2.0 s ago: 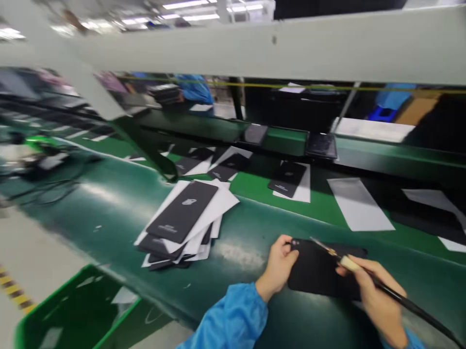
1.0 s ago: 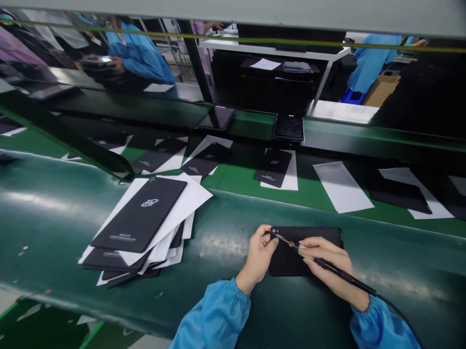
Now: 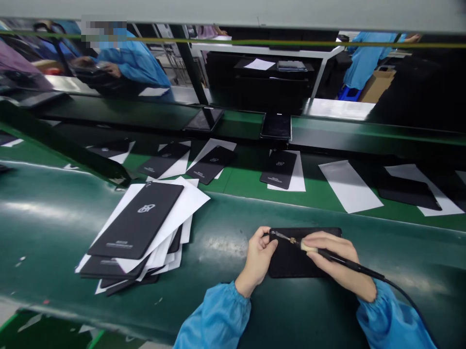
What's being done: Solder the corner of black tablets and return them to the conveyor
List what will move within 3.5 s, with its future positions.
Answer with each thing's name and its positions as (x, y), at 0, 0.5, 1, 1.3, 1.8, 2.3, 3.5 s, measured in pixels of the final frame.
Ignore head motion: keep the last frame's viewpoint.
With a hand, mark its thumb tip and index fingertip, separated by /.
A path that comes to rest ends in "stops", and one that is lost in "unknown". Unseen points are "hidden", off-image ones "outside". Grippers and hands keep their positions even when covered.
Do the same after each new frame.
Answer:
soldering iron: (313, 250) (311, 250) (317, 255) (308, 258) (301, 268) (321, 226) (306, 174)
black tablet shell: (304, 252) (308, 251) (309, 249) (309, 250) (312, 251) (323, 256) (394, 202)
black tablet shell: (278, 169) (278, 169) (278, 169) (278, 169) (278, 169) (278, 169) (310, 167)
right hand: (310, 252)/(303, 247) (306, 252)/(299, 247) (314, 253)/(311, 252) (307, 257)/(302, 256) (301, 268)/(294, 262) (314, 235)/(305, 227) (294, 181)/(301, 175)

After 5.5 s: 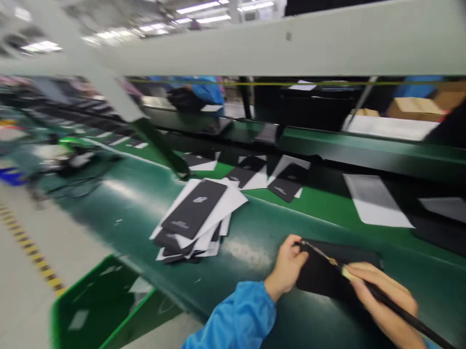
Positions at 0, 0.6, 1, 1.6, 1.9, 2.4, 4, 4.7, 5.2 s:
soldering iron: (354, 277) (351, 275) (354, 272) (355, 264) (354, 268) (359, 273) (412, 220) (332, 187) (346, 195)
black tablet shell: (336, 271) (350, 265) (351, 266) (353, 266) (354, 266) (355, 265) (397, 239) (463, 227) (463, 227)
black tablet shell: (288, 181) (288, 181) (288, 181) (288, 181) (288, 181) (288, 181) (288, 181) (357, 182) (384, 190)
right hand: (356, 287)/(350, 278) (349, 277)/(340, 273) (352, 274)/(342, 270) (350, 265)/(341, 261) (350, 269)/(342, 263) (353, 271)/(347, 267) (403, 231)/(387, 223) (308, 194)/(320, 187) (321, 203)/(333, 196)

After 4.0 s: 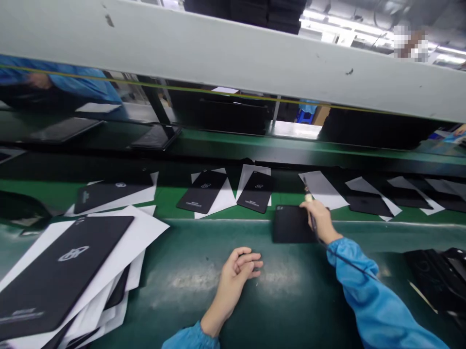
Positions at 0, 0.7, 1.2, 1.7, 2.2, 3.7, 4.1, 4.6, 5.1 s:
soldering iron: (310, 202) (259, 189) (271, 193) (289, 189) (338, 187) hidden (278, 268) (278, 265) (278, 259)
black tablet shell: (296, 224) (325, 204) stops
black tablet shell: (256, 191) (261, 187) (273, 189) (294, 184) (300, 194) (263, 274) (267, 267) (269, 267) (271, 267)
right hand: (307, 211)/(298, 209) (240, 201)/(250, 191) (253, 206)/(261, 196) (277, 198)/(279, 191) (327, 194)/(323, 190) unknown

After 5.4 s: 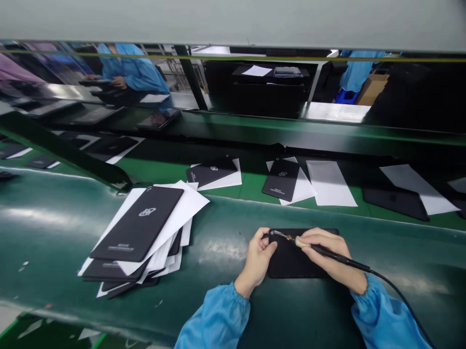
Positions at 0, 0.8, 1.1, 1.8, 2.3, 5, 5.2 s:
soldering iron: (309, 245) (311, 251) (309, 258) (302, 264) (320, 220) hidden (313, 255)
black tablet shell: (304, 253) (307, 251) (305, 249) (309, 248) (329, 247) (379, 204) (379, 204)
black tablet shell: (281, 179) (281, 179) (281, 179) (281, 179) (281, 179) (291, 260) (296, 255)
right hand: (307, 248)/(300, 245) (309, 251)/(303, 249) (307, 261)/(301, 253) (303, 267)/(299, 258) (323, 226)/(312, 225) unknown

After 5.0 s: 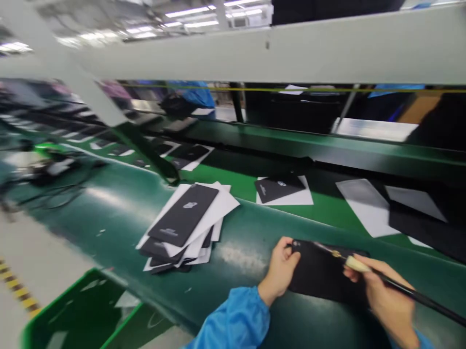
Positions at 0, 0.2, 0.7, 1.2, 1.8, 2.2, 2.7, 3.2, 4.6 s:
soldering iron: hidden (346, 277) (340, 273) (341, 267) (343, 267) (338, 265) (341, 276) (332, 279) (356, 198)
black tablet shell: (328, 271) (332, 270) (332, 269) (333, 270) (333, 271) (333, 271) (332, 269) (334, 270) (403, 227)
left hand: (306, 254)/(297, 247) (307, 253)/(300, 246) (308, 252)/(300, 246) (308, 252)/(301, 246) (308, 252)/(300, 246) (308, 253)/(301, 246) (308, 253)/(300, 247) (308, 253)/(299, 247) (313, 254)/(307, 251)

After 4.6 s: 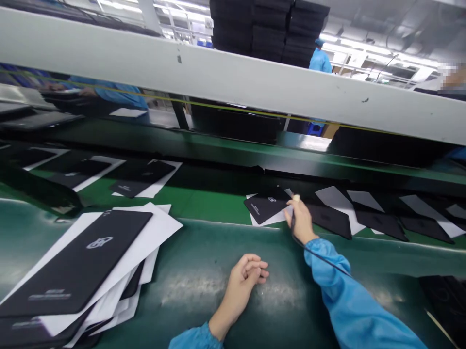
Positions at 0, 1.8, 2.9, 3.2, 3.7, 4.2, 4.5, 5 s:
soldering iron: (296, 202) (288, 206) (356, 257) (337, 258) (315, 276) (296, 285) (296, 284) (296, 281)
black tablet shell: (328, 219) (348, 229) stops
black tablet shell: (268, 204) (287, 211) (323, 323) (308, 296) (290, 276) (285, 273) stops
right hand: (286, 209)/(287, 204) (275, 217)/(277, 212) (336, 264)/(338, 246) (336, 272)/(334, 253) (314, 277)/(309, 269) (296, 290)/(291, 286) (295, 288)/(289, 286) (296, 284)/(290, 282)

